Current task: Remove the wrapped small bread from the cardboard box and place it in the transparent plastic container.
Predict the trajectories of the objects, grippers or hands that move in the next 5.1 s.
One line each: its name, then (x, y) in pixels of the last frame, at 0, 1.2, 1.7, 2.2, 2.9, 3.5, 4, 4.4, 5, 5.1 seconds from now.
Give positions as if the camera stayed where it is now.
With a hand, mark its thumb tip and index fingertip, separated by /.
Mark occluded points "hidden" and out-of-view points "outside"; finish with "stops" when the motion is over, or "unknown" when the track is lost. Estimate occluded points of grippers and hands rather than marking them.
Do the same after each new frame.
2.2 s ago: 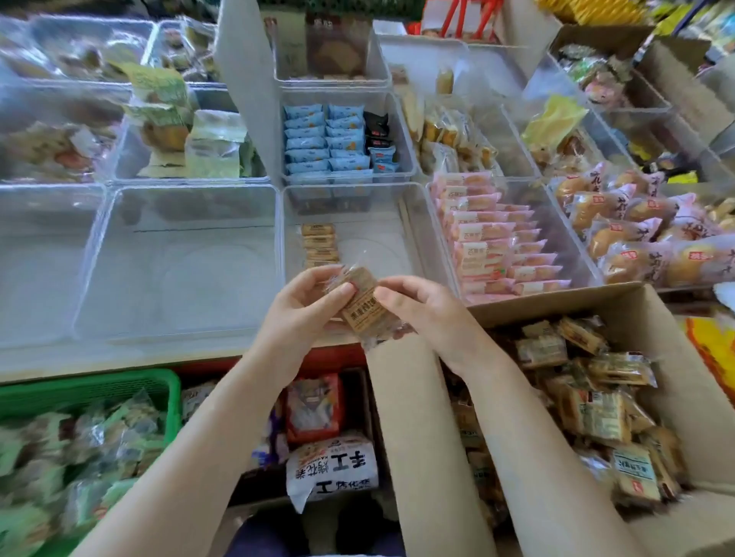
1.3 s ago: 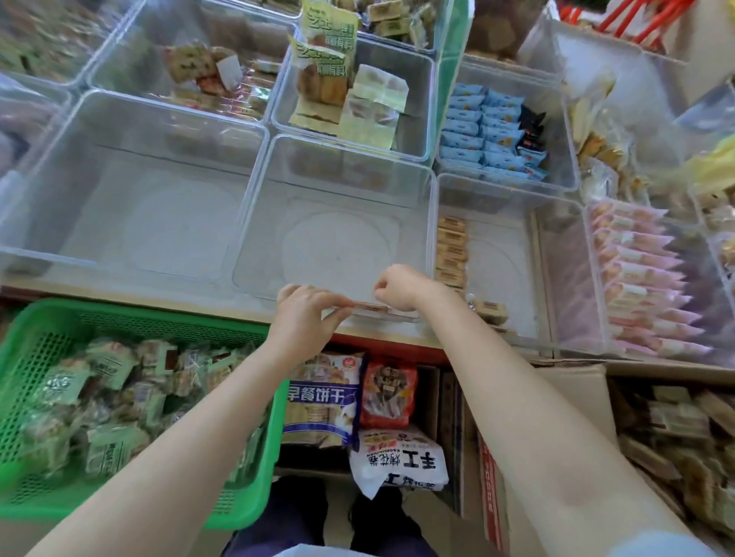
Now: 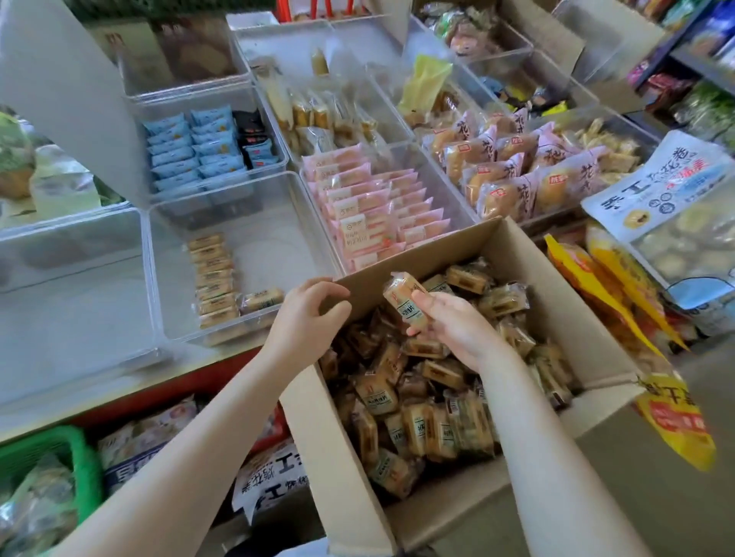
wrapped small bread: (407, 300) (260, 292) stops
wrapped small bread: hidden hidden hidden hidden (418, 292) (265, 233) (253, 278) stops
wrapped small bread: hidden hidden hidden hidden hidden hidden hidden hidden (442, 283) (418, 291)
left hand: (344, 298)/(349, 288) (202, 311)/(203, 299) (204, 312)/(208, 307) (342, 279)/(342, 264) (369, 290)/(369, 265) (238, 293)/(237, 295) (237, 314)/(232, 315) (264, 271)/(274, 271) (389, 299)/(381, 253) (390, 291)/(386, 256)
right hand: (412, 290)/(406, 305) (260, 291)/(257, 284) (244, 295)/(256, 280) (427, 265)/(418, 258) (414, 293)/(419, 295) (264, 233)/(264, 219) (256, 274)/(248, 268) (334, 230)/(321, 233) (447, 292)/(446, 282) (423, 288)/(424, 284)

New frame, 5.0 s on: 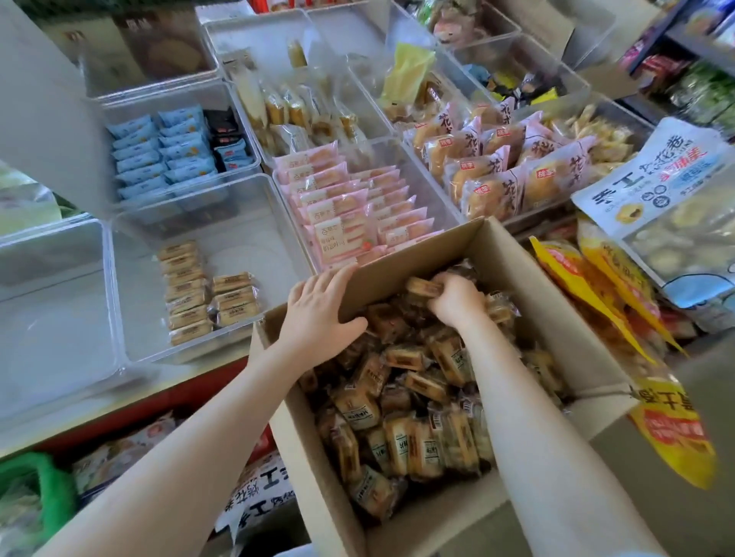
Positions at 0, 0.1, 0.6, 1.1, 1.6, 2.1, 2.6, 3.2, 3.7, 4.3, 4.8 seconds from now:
wrapped small bread: (425, 288) (398, 299) (256, 286) (225, 233) (223, 274) stops
wrapped small bread: hidden hidden hidden hidden hidden hidden (462, 318) (350, 293) (226, 230) (226, 262) (226, 251)
left hand: (363, 311)/(354, 262) (363, 304)/(358, 265) (232, 257)/(247, 278) (204, 321)/(203, 326) (204, 326)/(201, 329) (272, 271)/(282, 266) (377, 308)/(361, 252) (343, 266)/(340, 246) (177, 304)/(182, 311) (182, 307)/(175, 323) (191, 301)/(200, 309)
right hand: (430, 298)/(429, 286) (402, 297)/(404, 292) (297, 234)/(289, 273) (224, 235)/(226, 222) (231, 269)/(227, 271) (341, 252)/(326, 254) (452, 319)/(484, 301) (358, 230)/(323, 277) (226, 226)/(232, 220) (228, 263)/(223, 257) (227, 234)/(217, 239)

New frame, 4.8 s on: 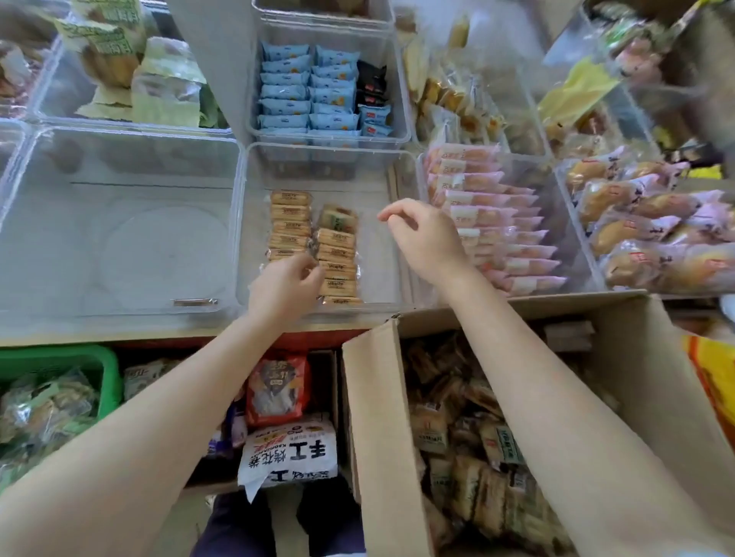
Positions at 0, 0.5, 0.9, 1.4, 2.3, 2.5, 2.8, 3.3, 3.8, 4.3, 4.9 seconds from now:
wrapped small bread: (338, 218) (338, 218) (338, 218) (338, 218) (338, 218) (338, 218) (341, 229) (346, 228) (331, 231) (340, 226) (340, 226)
wrapped small bread: hidden hidden hidden (463, 380) (346, 214) (345, 211) (346, 213) (351, 216) (331, 216) (338, 212) (338, 212)
left hand: (321, 266)/(321, 276) (447, 352)/(454, 301) (452, 349)/(460, 298) (477, 346)/(468, 316) (305, 258)/(295, 272) (304, 263)/(295, 276) (302, 262)/(293, 277) (298, 264)/(290, 279) (299, 265)/(291, 280) (303, 260)/(297, 280) (434, 350)/(435, 302)
right hand: (397, 217)/(381, 217) (443, 414)/(442, 393) (470, 397)/(471, 392) (472, 371)/(459, 361) (352, 216)/(351, 210) (338, 224)/(346, 207) (334, 231)/(356, 210) (346, 232)/(351, 212) (331, 225)/(331, 204) (360, 228)/(352, 211) (489, 398)/(502, 369)

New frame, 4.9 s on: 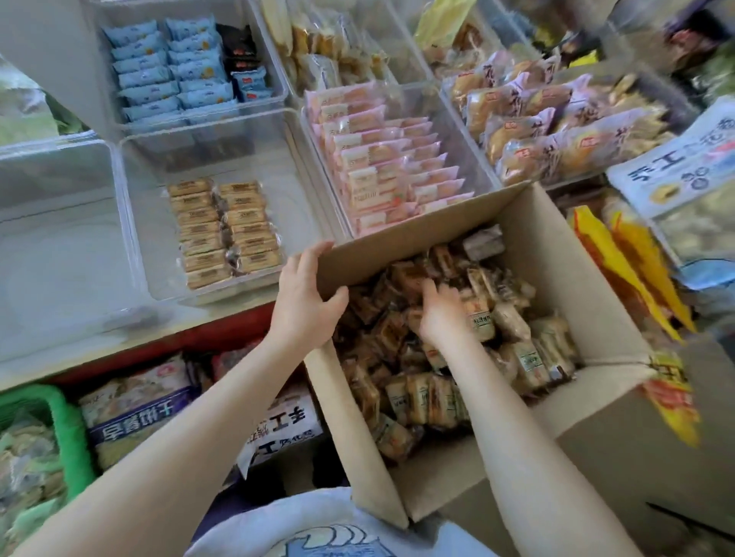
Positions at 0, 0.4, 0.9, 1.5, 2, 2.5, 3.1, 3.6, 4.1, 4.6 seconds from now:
wrapped small bread: hidden (402, 302) (291, 215) (243, 156) (232, 177) stops
wrapped small bread: hidden hidden hidden hidden hidden hidden (438, 306) (333, 231) (310, 241) (310, 258)
left hand: (342, 285)/(331, 241) (343, 286)/(334, 242) (273, 176)/(264, 196) (185, 234)/(138, 210) (191, 236)/(145, 213) (276, 235)/(260, 209) (386, 285)/(363, 240) (320, 229)/(310, 200) (264, 265)/(261, 265) (262, 264)/(262, 264)
right hand: (417, 315)/(425, 287) (398, 292)/(407, 287) (310, 158)/(296, 201) (244, 156)/(244, 144) (235, 184)/(226, 168) (358, 202)/(343, 199) (433, 319)/(452, 276) (333, 221)/(327, 198) (306, 237)/(304, 233) (303, 252)/(317, 254)

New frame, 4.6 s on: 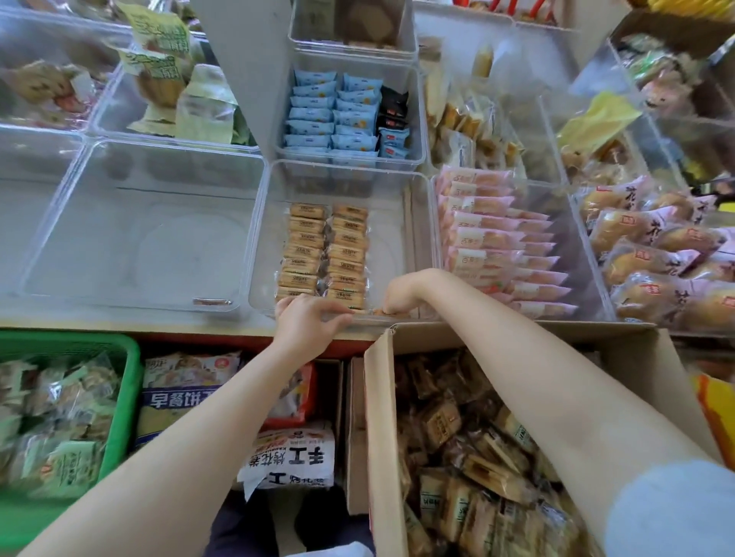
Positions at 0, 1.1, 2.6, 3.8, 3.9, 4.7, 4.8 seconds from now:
wrapped small bread: hidden (518, 404) (393, 277) (388, 298) stops
left hand: (351, 308)/(350, 307) (460, 363)/(460, 320) (345, 290)/(355, 257) (348, 300)/(352, 259) (348, 300)/(352, 259) (367, 291)/(366, 296) (394, 288)/(394, 293)
right hand: (388, 307)/(399, 313) (507, 422)/(532, 395) (396, 262)/(386, 263) (386, 298)/(380, 282) (385, 296)/(382, 281) (381, 269)/(377, 268) (412, 250)/(403, 252)

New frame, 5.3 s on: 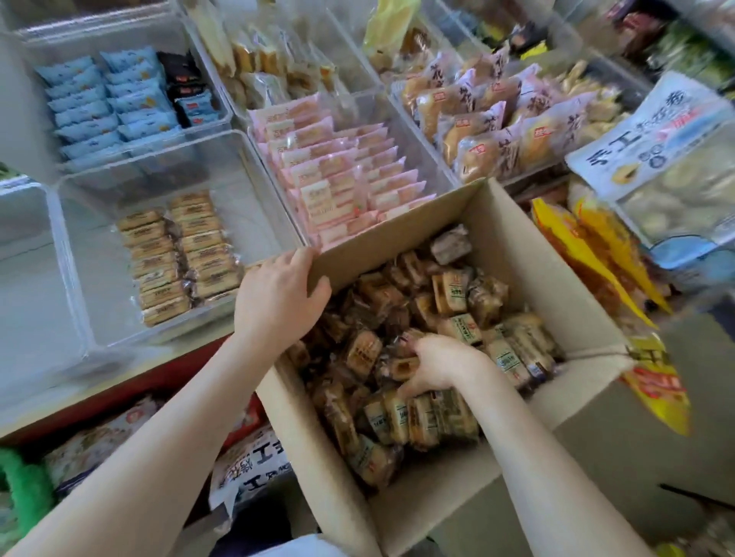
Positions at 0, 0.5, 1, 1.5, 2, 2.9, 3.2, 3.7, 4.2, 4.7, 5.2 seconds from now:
wrapped small bread: (401, 364) (345, 275) (238, 225) (249, 253) stops
wrapped small bread: hidden hidden hidden hidden hidden (297, 284) (237, 251) (242, 224) (251, 239) stops
left hand: (327, 270)/(313, 247) (325, 254)/(320, 239) (196, 265)/(205, 297) (200, 267)/(209, 296) (308, 321)/(293, 280) (271, 269)/(264, 244) (208, 235)/(200, 213) (176, 265)/(183, 295) (184, 264)/(181, 295) (331, 279)/(309, 231) (346, 295)/(321, 239)
right hand: (402, 388)/(410, 359) (350, 240)/(326, 261) (245, 221)/(244, 214) (245, 256)/(254, 245) (347, 290)/(345, 294) (306, 262)/(294, 274) (219, 246)/(216, 225) (242, 220)/(233, 216) (215, 220)/(229, 228) (420, 269)/(413, 276) (416, 288)/(443, 285)

